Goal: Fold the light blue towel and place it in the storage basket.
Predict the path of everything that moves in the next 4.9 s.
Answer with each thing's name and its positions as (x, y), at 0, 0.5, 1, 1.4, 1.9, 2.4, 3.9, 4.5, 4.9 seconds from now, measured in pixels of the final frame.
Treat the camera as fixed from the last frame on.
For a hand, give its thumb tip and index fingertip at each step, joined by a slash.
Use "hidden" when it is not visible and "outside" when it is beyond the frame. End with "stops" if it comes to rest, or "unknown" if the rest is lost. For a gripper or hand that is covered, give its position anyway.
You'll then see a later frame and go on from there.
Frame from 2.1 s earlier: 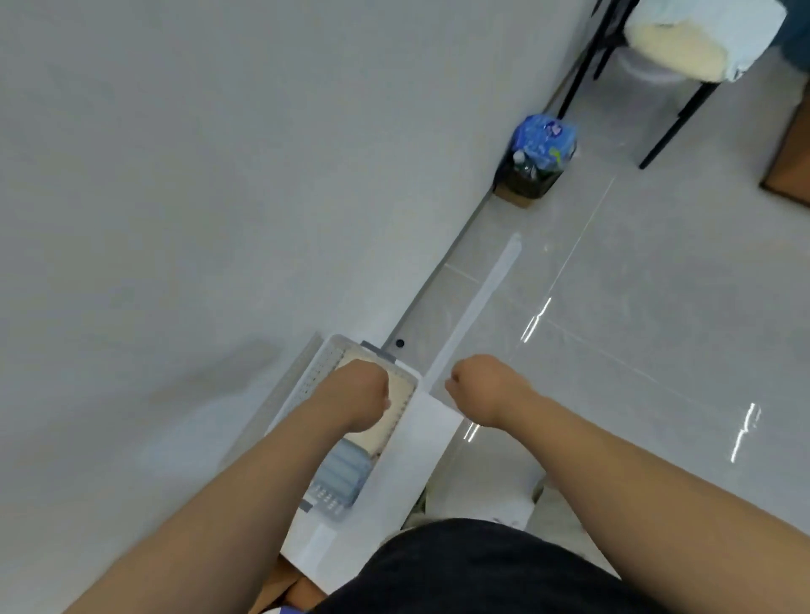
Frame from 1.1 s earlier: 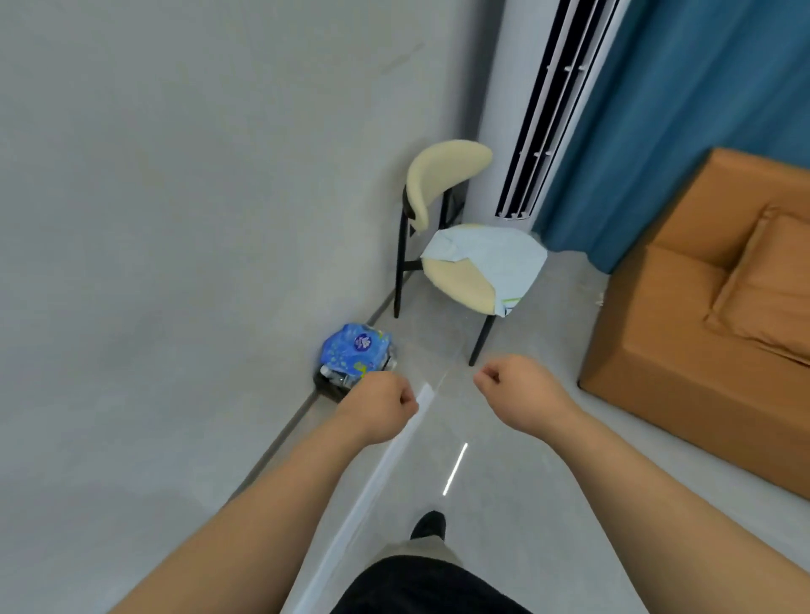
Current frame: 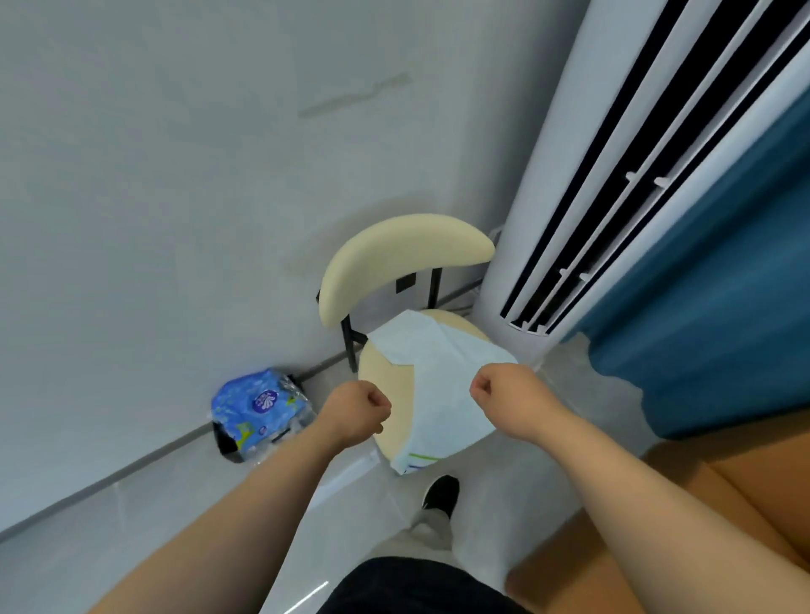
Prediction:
light blue towel: (445, 381) (445, 381) (445, 381) (445, 381) (458, 378) (494, 379) (472, 354) (451, 365) (446, 355)
left hand: (379, 411)/(382, 414) (420, 335)/(423, 340) (445, 407)/(450, 397) (433, 448)/(426, 446) (409, 454)/(410, 460) (457, 343)/(455, 344) (464, 343)/(471, 345) (463, 334)/(462, 329) (427, 365)/(423, 357)
right hand: (483, 390)/(481, 404) (499, 305)/(499, 316) (488, 328)/(492, 335) (469, 377)/(469, 385) (459, 399)/(457, 401) (492, 362)/(475, 347) (509, 293)/(504, 298) (508, 277)/(529, 291) (507, 276)/(524, 285)

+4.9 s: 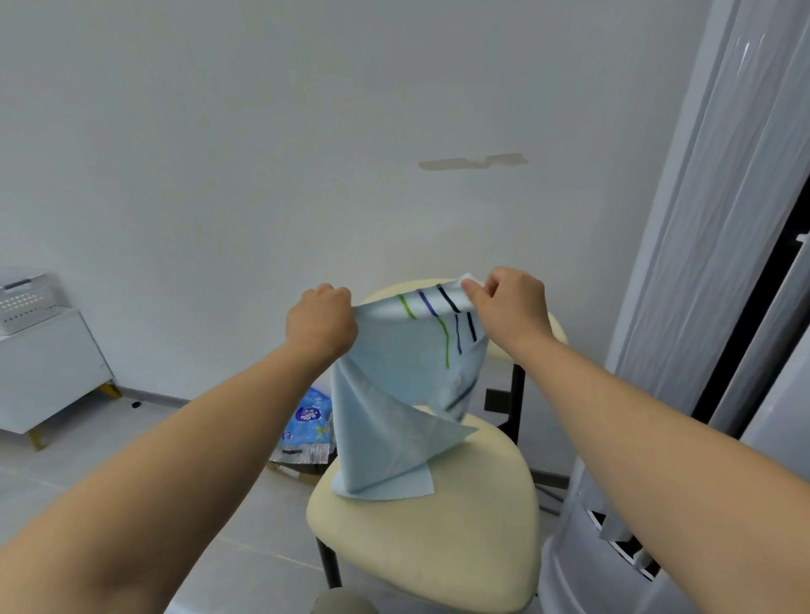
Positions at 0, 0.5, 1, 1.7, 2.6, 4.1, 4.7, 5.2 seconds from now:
light blue towel: (401, 386) (390, 391) (400, 389) (388, 417) (410, 369) (429, 438) (438, 420) (445, 426)
left hand: (331, 314)/(338, 312) (370, 292)/(370, 276) (346, 309)/(363, 302) (368, 314)/(388, 306) (395, 287)/(402, 277) (445, 362)/(430, 350) (427, 334)/(434, 345) (412, 315)/(414, 332)
right hand: (470, 278)/(491, 302) (463, 328)/(476, 349) (510, 315)/(503, 321) (459, 369)/(452, 365) (411, 407)/(458, 386) (462, 374)/(460, 361) (476, 317)/(487, 315) (450, 300)/(447, 311)

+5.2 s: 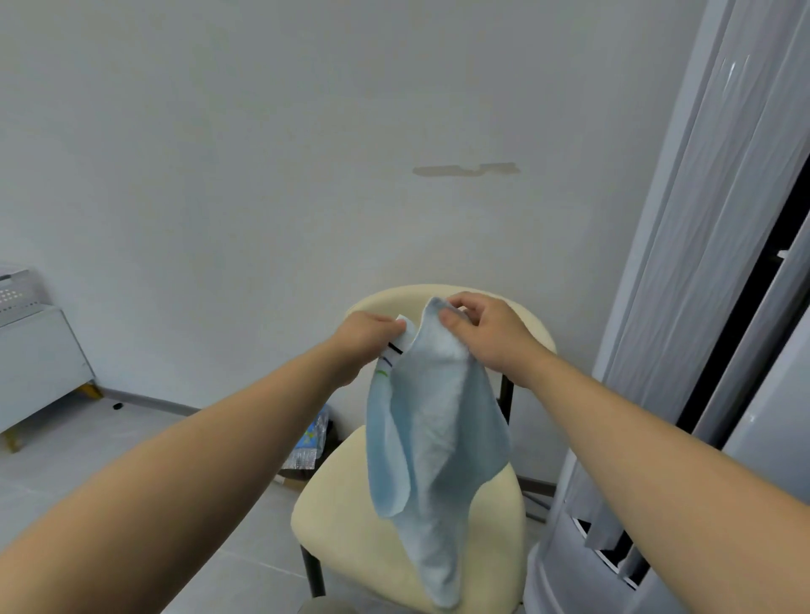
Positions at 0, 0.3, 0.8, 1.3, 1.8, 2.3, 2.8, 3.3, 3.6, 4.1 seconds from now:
light blue towel: (434, 434) (421, 436) (418, 445) (404, 427) (387, 413) (404, 433) (403, 419) (414, 424) (423, 443) (411, 456)
left hand: (403, 321)/(404, 339) (419, 315)/(418, 335) (419, 323)/(409, 339) (378, 300)/(396, 298) (413, 320)/(418, 317) (411, 324)/(418, 324) (403, 319)/(407, 320) (370, 345)/(391, 332) (336, 349)/(351, 335) (298, 339)/(310, 337)
right hand: (441, 308)/(438, 318) (423, 310)/(436, 322) (421, 339)/(434, 341) (433, 436)/(425, 373) (415, 391)/(425, 378) (427, 370)/(442, 395) (464, 417)/(454, 414) (490, 377)/(487, 392) (492, 378)/(494, 380) (509, 351)/(493, 349)

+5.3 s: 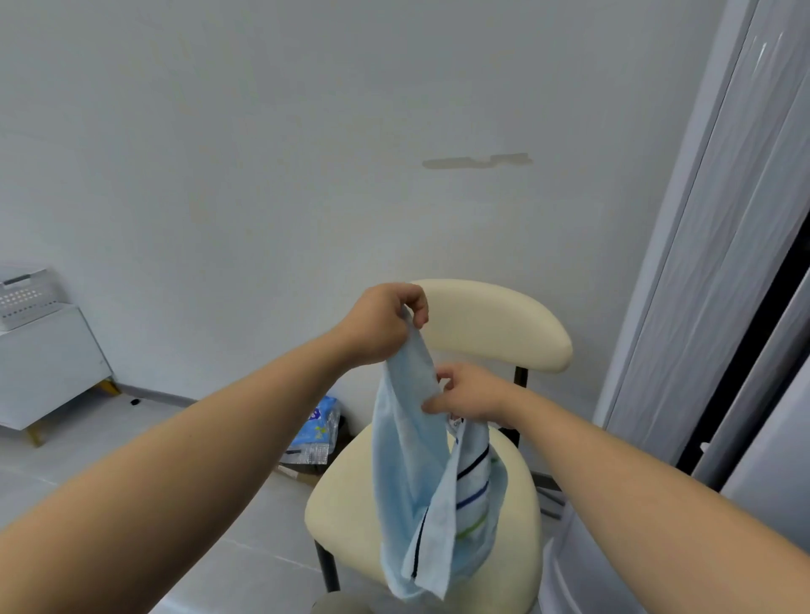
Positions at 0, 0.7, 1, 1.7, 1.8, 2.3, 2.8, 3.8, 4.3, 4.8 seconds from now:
light blue towel: (430, 475) (446, 389) (431, 421) (465, 405) (467, 411) (482, 417) (452, 421) (471, 462) (480, 430) (465, 460)
left hand: (386, 325)/(417, 328) (368, 316)/(333, 295) (382, 345)/(330, 303) (438, 413)/(440, 418) (451, 439)/(464, 430) (415, 456)/(412, 448) (351, 478)/(350, 456) (466, 397)/(455, 378) (457, 363)/(459, 356) (456, 357)/(454, 364)
right hand: (423, 407)/(423, 401) (446, 343)/(480, 348) (442, 328)/(475, 340) (456, 319)/(480, 334) (458, 318)/(480, 335) (518, 332)/(533, 342) (503, 334)/(519, 346) (478, 369)/(489, 352) (497, 363)/(479, 353) (505, 371)/(477, 355)

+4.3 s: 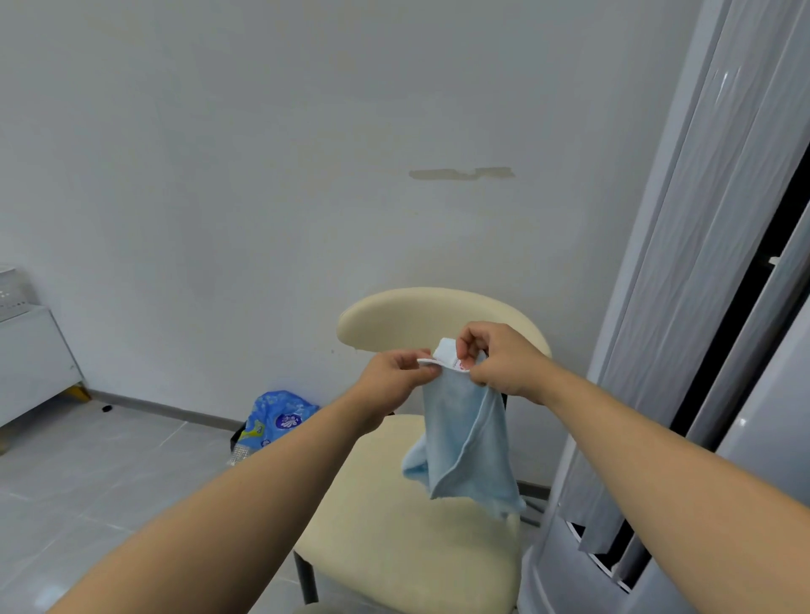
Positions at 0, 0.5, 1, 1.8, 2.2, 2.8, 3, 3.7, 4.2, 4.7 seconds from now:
light blue towel: (462, 437) (447, 467) (434, 459) (465, 418) (475, 448) (462, 428) (450, 426) (465, 412) (494, 422) (478, 447)
left hand: (440, 370)/(442, 364) (439, 365)/(437, 372) (442, 361)/(421, 356) (403, 480)/(394, 468) (394, 478)/(404, 471) (344, 423)/(368, 421) (342, 405)/(351, 399) (315, 380)/(339, 382) (331, 378)/(338, 378) (481, 321)/(474, 324)
right hand: (479, 371)/(461, 361) (487, 379)/(459, 363) (441, 359)/(447, 359) (508, 311)/(493, 311) (535, 308)/(535, 307) (568, 321)/(568, 320) (566, 335)/(564, 329) (562, 309)/(549, 314) (520, 302)/(522, 307) (473, 322)/(480, 327)

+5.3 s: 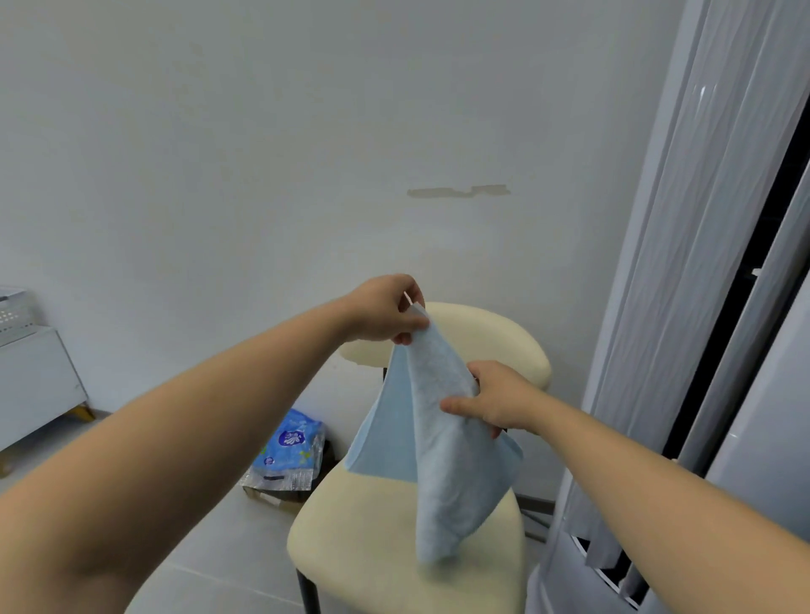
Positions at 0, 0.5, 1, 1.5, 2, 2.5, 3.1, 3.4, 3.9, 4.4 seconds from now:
light blue towel: (437, 437) (402, 423) (412, 417) (407, 416) (402, 418) (397, 411) (428, 416) (431, 426) (423, 428) (414, 435)
left hand: (425, 319)/(418, 312) (405, 317)/(419, 317) (395, 316)/(408, 313) (378, 304)/(383, 305) (376, 313)/(382, 315) (357, 308)/(360, 311) (330, 324)/(335, 330) (325, 339)/(332, 346) (315, 350)/(320, 358) (310, 354)/(315, 365)
right hand: (439, 402)/(453, 393) (427, 388)/(422, 355) (438, 381)/(457, 399) (457, 376)/(451, 378) (472, 416)/(487, 424) (498, 410)/(522, 421) (510, 348)/(529, 366) (504, 349)/(518, 354) (506, 343)/(506, 350) (498, 355)/(507, 363)

